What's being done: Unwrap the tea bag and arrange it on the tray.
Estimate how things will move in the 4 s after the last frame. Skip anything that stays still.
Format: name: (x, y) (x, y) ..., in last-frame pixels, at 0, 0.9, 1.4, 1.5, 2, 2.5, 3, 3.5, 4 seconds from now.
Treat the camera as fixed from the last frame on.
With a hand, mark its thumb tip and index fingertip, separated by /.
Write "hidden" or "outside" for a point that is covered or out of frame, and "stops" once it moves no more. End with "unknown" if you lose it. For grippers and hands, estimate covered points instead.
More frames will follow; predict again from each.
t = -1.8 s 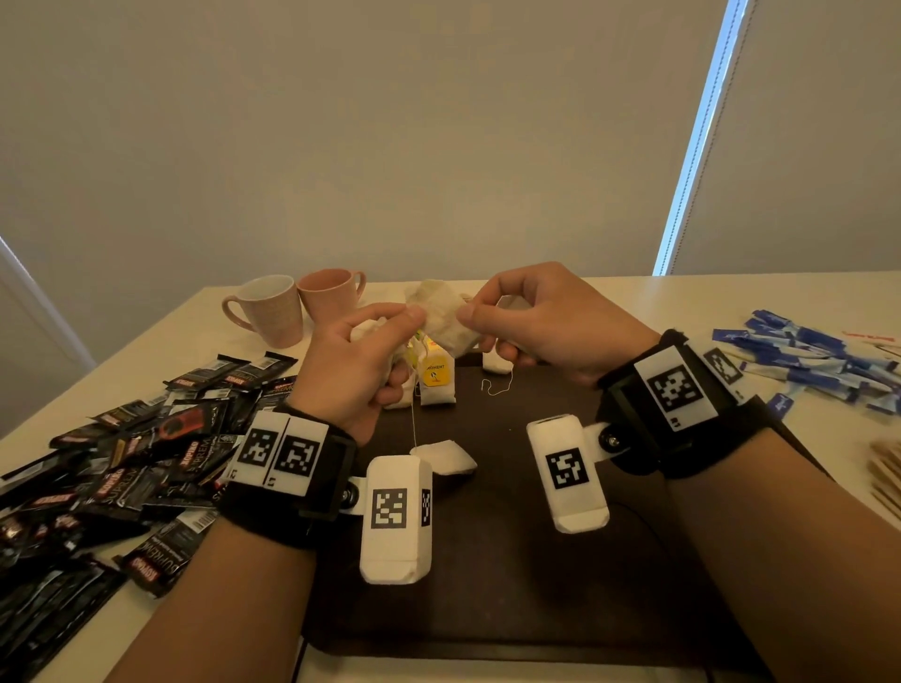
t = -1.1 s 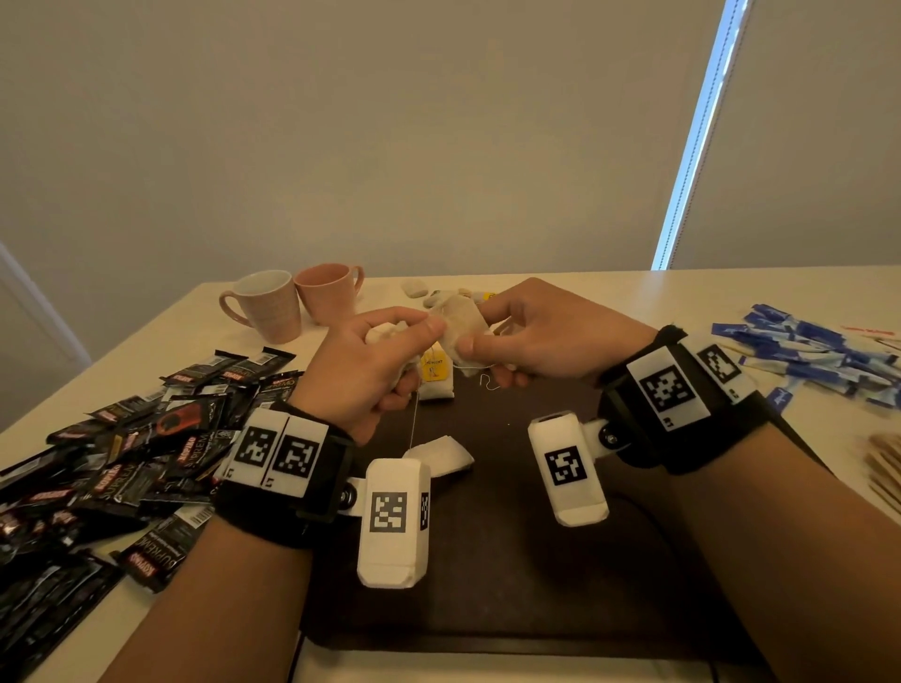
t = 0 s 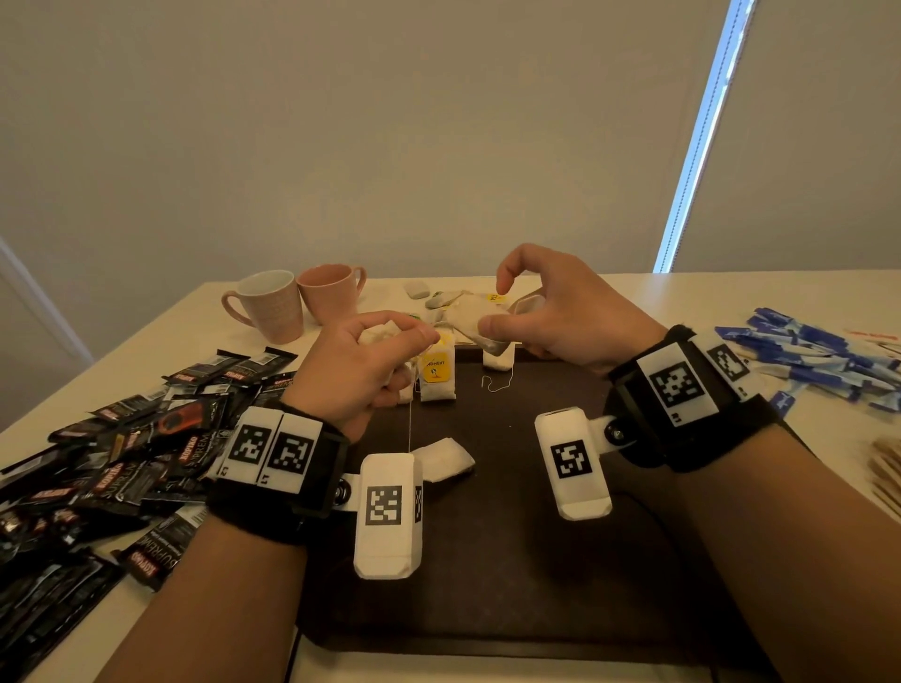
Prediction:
tangled bunch of tea bags: (453, 335) (448, 348) (462, 341) (464, 335) (445, 332) (443, 332) (439, 346) (411, 354) (424, 358)
left hand: (434, 332)/(432, 334) (416, 319)/(413, 322) (424, 327)/(421, 331) (424, 329)/(424, 332) (428, 330)/(427, 332) (434, 323)/(445, 346) (454, 341)/(457, 312) (387, 337)/(443, 316) (416, 350)/(428, 314)
right hand: (478, 324)/(493, 294) (465, 335)/(460, 337) (475, 296)/(475, 289) (482, 281)/(471, 280) (483, 277)/(485, 281) (502, 257)/(505, 276) (474, 291)/(479, 311) (497, 275)/(489, 282) (520, 266)/(517, 262)

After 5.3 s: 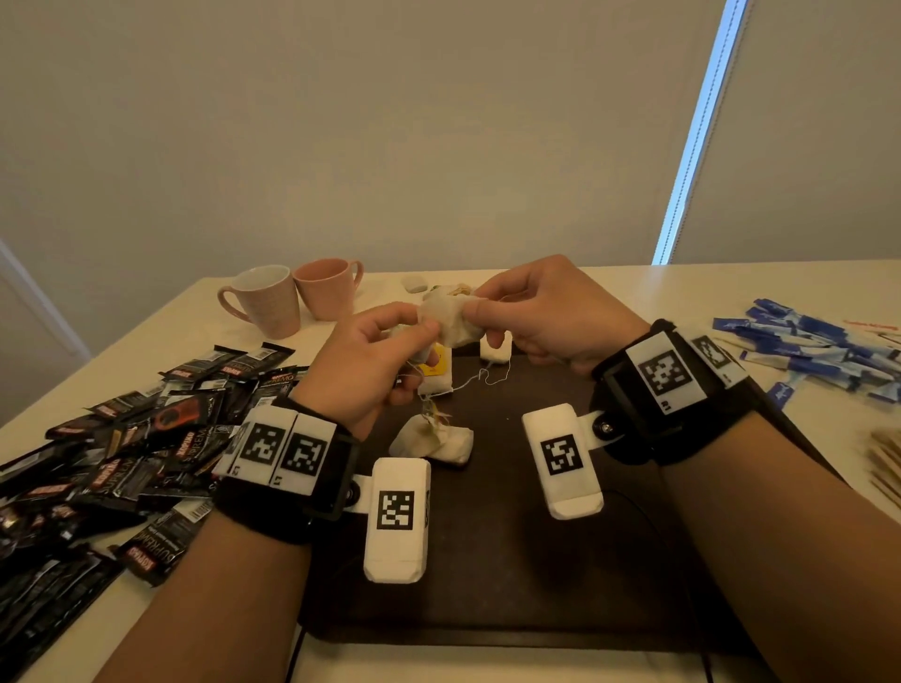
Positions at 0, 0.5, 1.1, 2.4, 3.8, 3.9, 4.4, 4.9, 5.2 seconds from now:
tangled bunch of tea bags: (439, 345) (427, 351) (412, 370) (462, 405) (501, 362) (498, 363) (489, 351) (489, 360) (487, 364)
left hand: (438, 322)/(445, 329) (420, 296)/(432, 299) (396, 293)/(404, 297) (462, 363)/(473, 371) (432, 337)/(469, 359) (436, 336)/(474, 350) (465, 309)/(476, 334) (472, 359)/(478, 365) (443, 341)/(467, 344)
right hand: (463, 299)/(463, 310) (436, 379)/(434, 364) (456, 335)/(457, 346) (471, 324)/(475, 323) (517, 316)/(484, 318) (503, 320)/(481, 314) (477, 313)/(464, 300) (486, 317)/(478, 303) (482, 312)/(487, 309)

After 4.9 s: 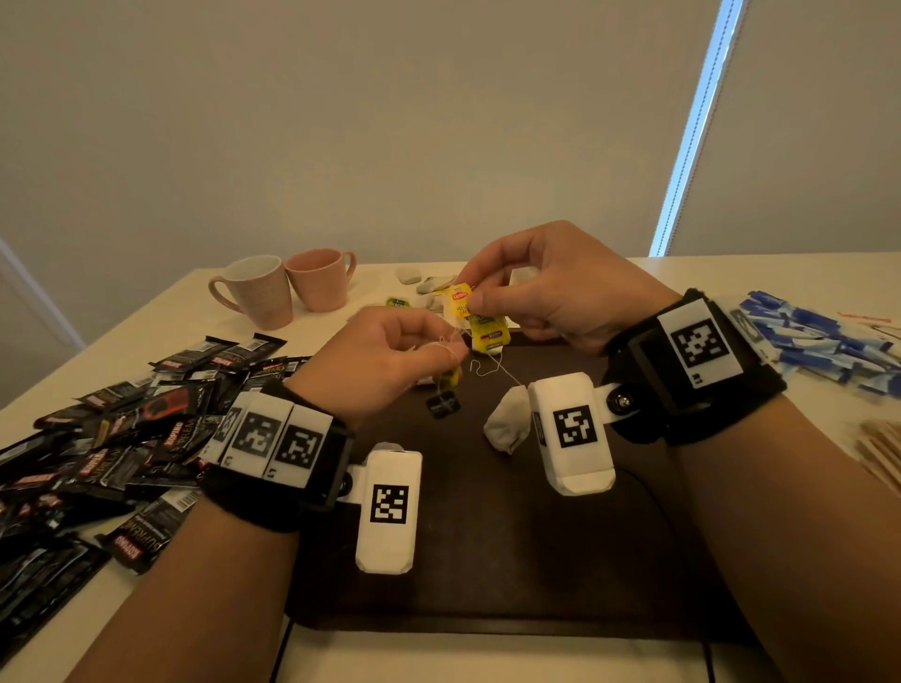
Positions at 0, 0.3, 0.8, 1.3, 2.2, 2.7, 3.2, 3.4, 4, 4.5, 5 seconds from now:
tangled bunch of tea bags: (476, 349) (473, 354) (462, 360) (463, 358) (464, 365) (467, 362) (458, 365) (459, 366) (448, 353) (449, 350) (440, 351)
left hand: (459, 349)/(465, 355) (429, 330)/(454, 333) (454, 333)/(451, 345) (444, 321)/(450, 347) (457, 335)/(463, 348) (448, 323)/(464, 348) (430, 311)/(456, 328) (432, 310)/(461, 325) (425, 308)/(446, 324) (436, 318)/(427, 341) (427, 308)/(425, 332)
right hand: (473, 306)/(465, 292) (469, 301)/(474, 298) (477, 308)/(480, 310) (475, 336)/(480, 337) (473, 353)/(467, 324) (460, 326)/(470, 319) (435, 347)/(453, 355) (428, 358)/(444, 363) (449, 346)/(456, 349) (452, 327)/(456, 338) (427, 340)/(439, 316)

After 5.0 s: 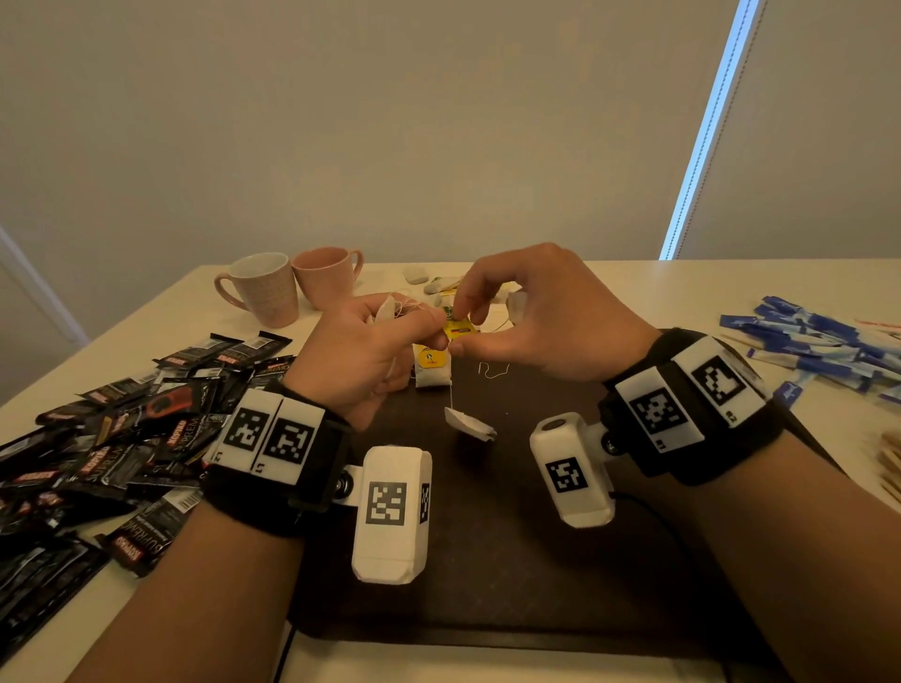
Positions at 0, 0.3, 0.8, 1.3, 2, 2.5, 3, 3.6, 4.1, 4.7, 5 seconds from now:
left hand: (439, 308)/(437, 332) (424, 292)/(443, 330) (429, 323)/(432, 326) (433, 340)/(441, 323) (442, 333)/(441, 315) (453, 315)/(442, 297) (441, 319)/(445, 308) (445, 317)/(453, 297) (432, 325)/(451, 310) (430, 323)/(445, 318) (431, 324)/(446, 319)
right hand: (440, 340)/(451, 316) (469, 298)/(464, 292) (462, 330)/(462, 319) (466, 330)/(474, 326) (466, 330)/(474, 323) (438, 377)/(445, 388) (476, 318)/(486, 351) (492, 336)/(475, 330) (500, 346)/(489, 343) (515, 346)/(511, 339) (513, 325)/(507, 326)

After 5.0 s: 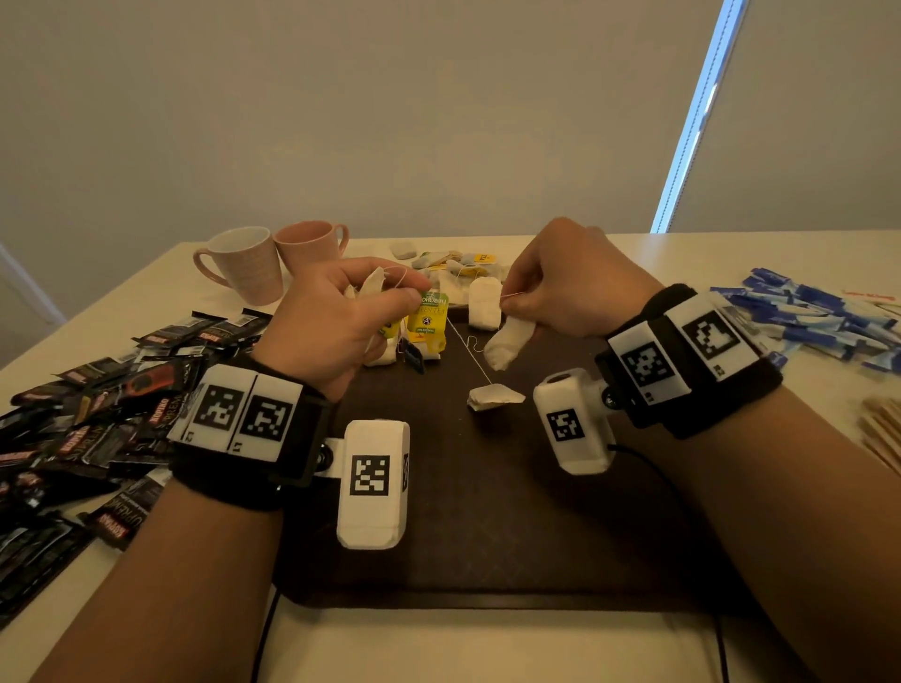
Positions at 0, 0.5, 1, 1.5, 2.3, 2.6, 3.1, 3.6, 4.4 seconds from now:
tangled bunch of tea bags: (443, 338) (434, 365) (444, 358) (437, 355) (437, 356) (443, 361) (444, 374) (435, 374) (437, 373)
left hand: (417, 295)/(432, 289) (422, 297)/(438, 287) (412, 297)/(425, 290) (413, 299)/(428, 293) (425, 311)/(439, 301) (438, 322)/(442, 311) (436, 316)/(441, 319) (438, 315)/(446, 319) (432, 312)/(440, 310)
right hand: (501, 296)/(496, 297) (479, 432)/(481, 396) (535, 359)/(525, 355) (460, 369)/(467, 364) (446, 343)/(462, 347) (458, 337)/(466, 340) (483, 379)/(477, 374) (469, 392)/(464, 393) (443, 364)/(449, 360)

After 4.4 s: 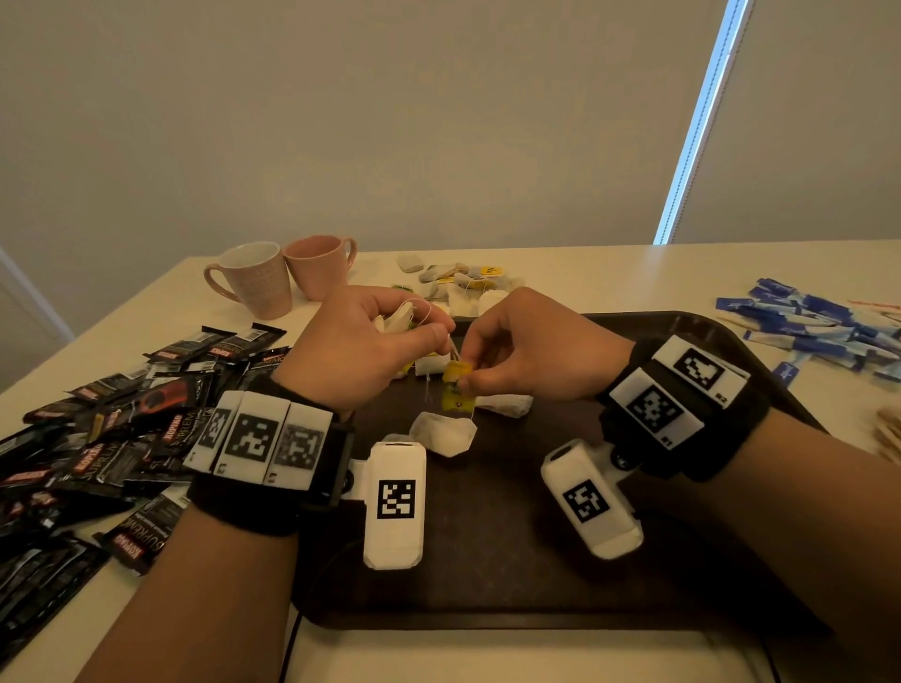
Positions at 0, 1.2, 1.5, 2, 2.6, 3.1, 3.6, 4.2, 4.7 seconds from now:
tangled bunch of tea bags: (452, 389) (483, 389) (485, 390) (508, 415) (509, 421) stops
left hand: (447, 328)/(455, 327) (444, 324)/(467, 332) (472, 351)/(480, 356) (501, 374)/(505, 381) (494, 386)/(525, 381) (483, 369)/(487, 347) (508, 370)/(510, 361) (485, 364)/(488, 367) (488, 378)/(486, 385)
right hand: (458, 380)/(462, 375) (523, 371)/(521, 359) (528, 363)/(529, 355) (529, 361)/(529, 351) (526, 366)/(523, 355) (528, 374)/(527, 361) (511, 376)/(510, 362) (515, 361)/(505, 354) (510, 359)/(492, 359)

